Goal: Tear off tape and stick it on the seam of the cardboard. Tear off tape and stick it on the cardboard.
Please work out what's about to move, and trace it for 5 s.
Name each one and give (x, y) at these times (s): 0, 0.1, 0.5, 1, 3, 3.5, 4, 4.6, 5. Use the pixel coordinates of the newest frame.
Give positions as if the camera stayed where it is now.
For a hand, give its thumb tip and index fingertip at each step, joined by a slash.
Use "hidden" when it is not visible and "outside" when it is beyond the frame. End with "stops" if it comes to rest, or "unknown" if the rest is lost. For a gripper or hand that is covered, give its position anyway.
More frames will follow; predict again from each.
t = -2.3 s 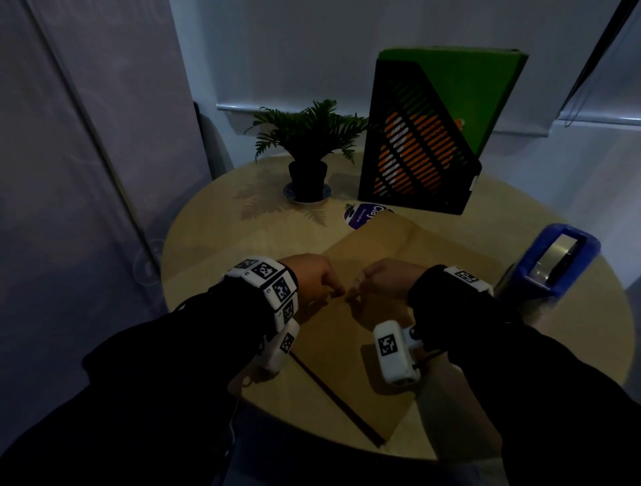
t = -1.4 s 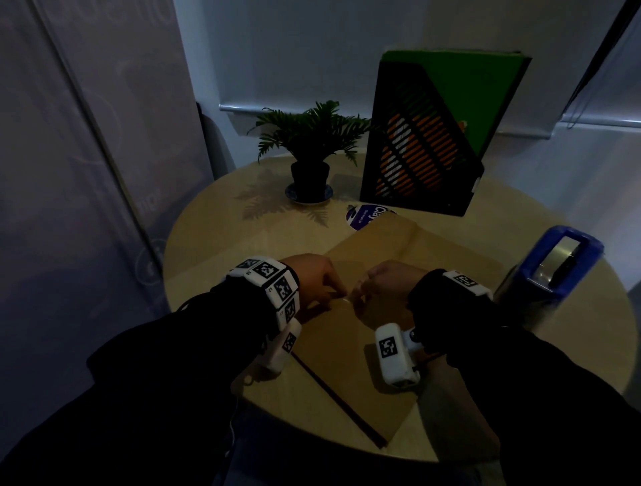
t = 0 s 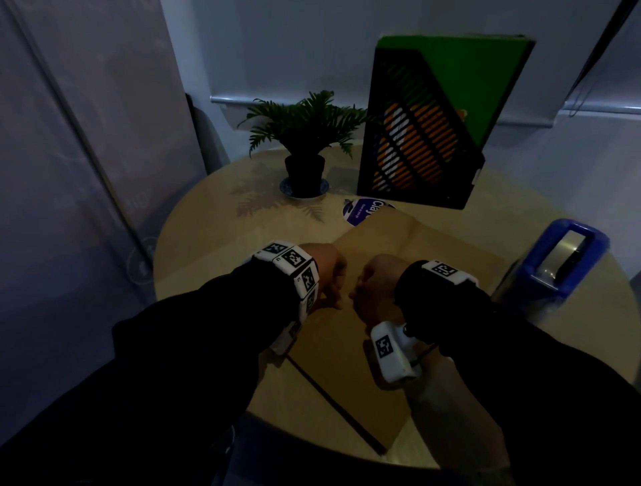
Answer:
left hand: (342, 305)/(335, 286) (342, 304)/(336, 285) (332, 305)/(335, 285) (327, 305)/(336, 284) (329, 306)/(337, 283) (324, 303)/(332, 281) (334, 269)/(344, 253) (505, 241)/(492, 245) (545, 262)/(523, 281)
right hand: (349, 293)/(361, 294) (349, 294)/(362, 294) (348, 289)/(377, 293) (355, 286)/(369, 286) unknown

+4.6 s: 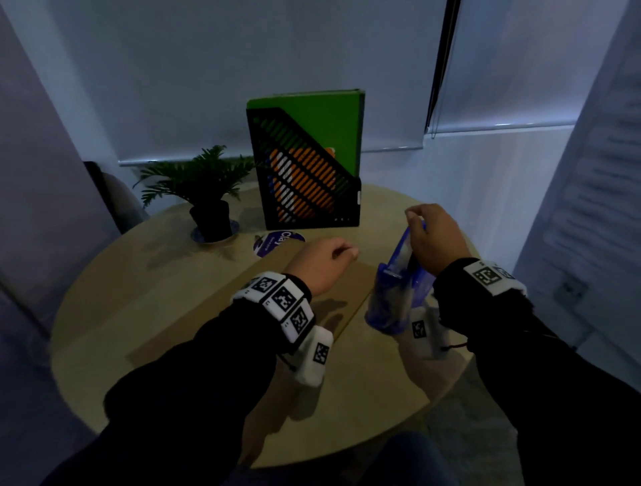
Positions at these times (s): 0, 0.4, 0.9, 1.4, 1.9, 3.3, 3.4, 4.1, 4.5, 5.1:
piece of clear tape: hidden hidden hidden hidden hidden (393, 277) (392, 279) (386, 294) (347, 247) (287, 261)
left hand: (356, 248)/(355, 252) (390, 258)/(385, 276) (389, 260)/(399, 270) (400, 257)/(401, 269) (401, 254)/(402, 253) (393, 275)/(389, 286) (393, 277)/(384, 289) (387, 291)/(378, 298) (335, 244)/(345, 257) (262, 273)/(281, 269)
right hand: (412, 213)/(407, 213) (423, 214)/(423, 235) (405, 221)/(419, 241) (407, 222)/(418, 233) (409, 222)/(419, 233) (405, 222)/(422, 242) (404, 223)/(422, 241) (405, 222)/(424, 240) (394, 220)/(415, 209) (288, 248)/(290, 261)

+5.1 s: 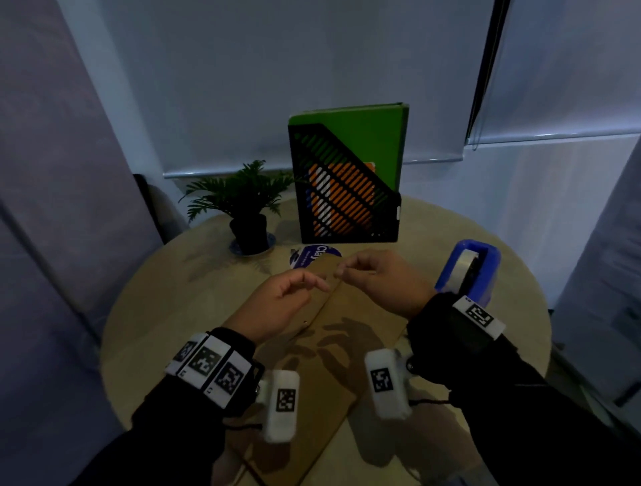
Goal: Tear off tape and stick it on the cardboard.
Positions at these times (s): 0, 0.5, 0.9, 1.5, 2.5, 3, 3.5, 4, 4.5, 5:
piece of clear tape: (335, 282) (282, 291) (275, 291) (285, 321) (281, 332) stops
left hand: (308, 293)/(329, 290) (273, 309)/(296, 301) (270, 309)/(293, 299) (268, 324)/(285, 323) (265, 329)/(292, 330) (265, 332)/(291, 328) (269, 329)/(288, 329) (289, 331)/(284, 330) unknown
right hand: (337, 269)/(338, 281) (295, 283)/(299, 287) (294, 283)/(294, 287) (311, 295)/(310, 304) (304, 317)/(310, 324) (299, 321)/(305, 326) (303, 323)/(310, 325) (305, 327)/(311, 324) (303, 321)/(308, 332) (301, 324)/(314, 327)

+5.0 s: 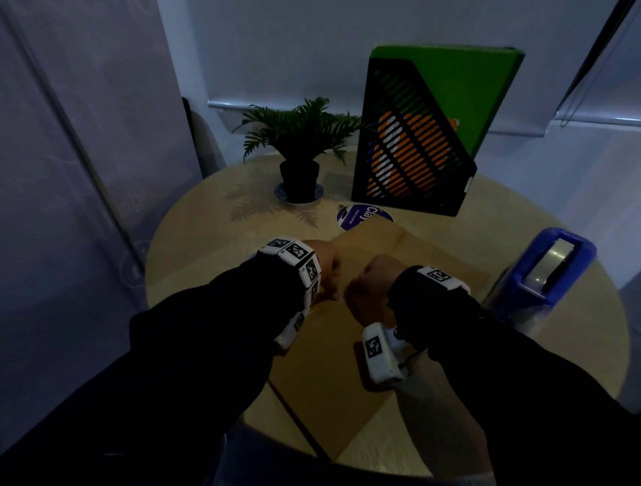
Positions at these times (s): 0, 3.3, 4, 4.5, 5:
left hand: (342, 295)/(326, 283) (317, 302)/(331, 286) (317, 308)/(308, 306) (310, 303)/(309, 295) (303, 296)/(296, 307)
right hand: (349, 286)/(362, 291) (360, 285)/(369, 286) (344, 305)/(341, 282) (352, 312)/(346, 286) (364, 293)/(359, 278)

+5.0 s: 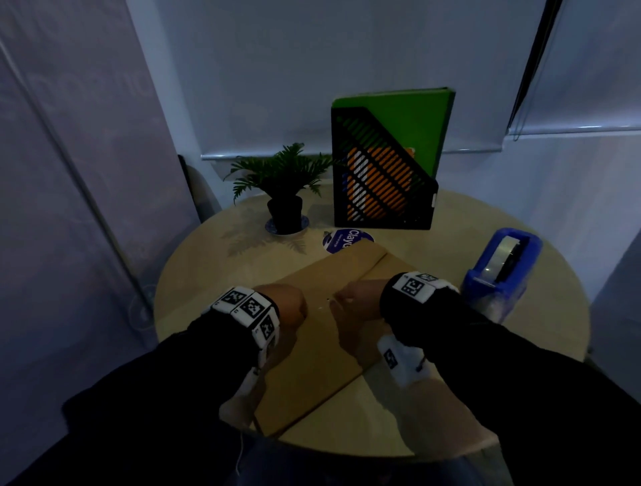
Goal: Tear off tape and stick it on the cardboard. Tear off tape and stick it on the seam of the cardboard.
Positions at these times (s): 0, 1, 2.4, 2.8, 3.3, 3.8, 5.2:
piece of clear tape: hidden hidden hidden (487, 285) (482, 286) (484, 286) (423, 259)
left hand: (294, 313)/(290, 324) (474, 265)/(472, 280) (489, 268)/(492, 276) (487, 281)/(490, 290) (482, 286)/(480, 298) (485, 284)/(485, 293) (417, 258)/(427, 265)
right hand: (346, 304)/(343, 293) (509, 241)/(516, 246) (501, 225)/(517, 256) (499, 226)/(517, 258) (499, 227)/(519, 261) (498, 228)/(514, 256) (461, 227)/(455, 228)

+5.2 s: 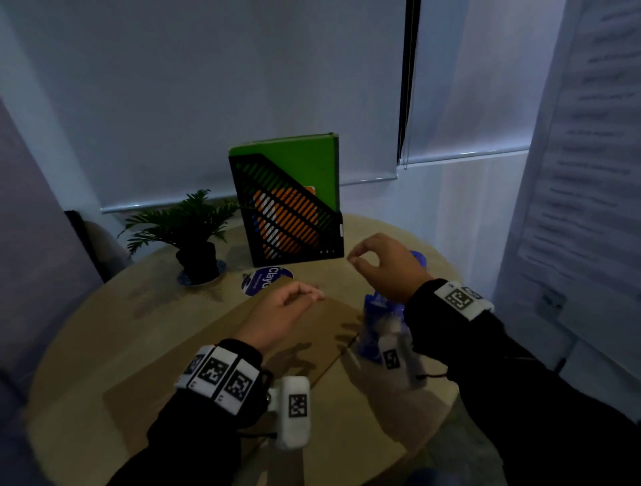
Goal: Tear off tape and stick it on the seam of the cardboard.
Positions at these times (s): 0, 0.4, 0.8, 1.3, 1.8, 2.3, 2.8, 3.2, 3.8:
piece of clear tape: (322, 294) (280, 296) (234, 308) (229, 307) (246, 331) (252, 342) (248, 348) stops
left hand: (317, 293)/(327, 299) (264, 306)/(279, 308) (223, 324)/(240, 321) (212, 324)/(231, 315) (215, 337)/(235, 336) (215, 349)/(243, 346) (219, 345)/(246, 340) (219, 347)/(244, 343) (217, 352)/(241, 351)
right hand: (354, 257)/(351, 259) (276, 291)/(279, 300) (229, 306)/(237, 306) (229, 300)/(231, 304) (255, 310)/(258, 322) (262, 324)/(270, 334) (259, 330)/(265, 329) (258, 336)/(261, 333) (258, 333)/(267, 336)

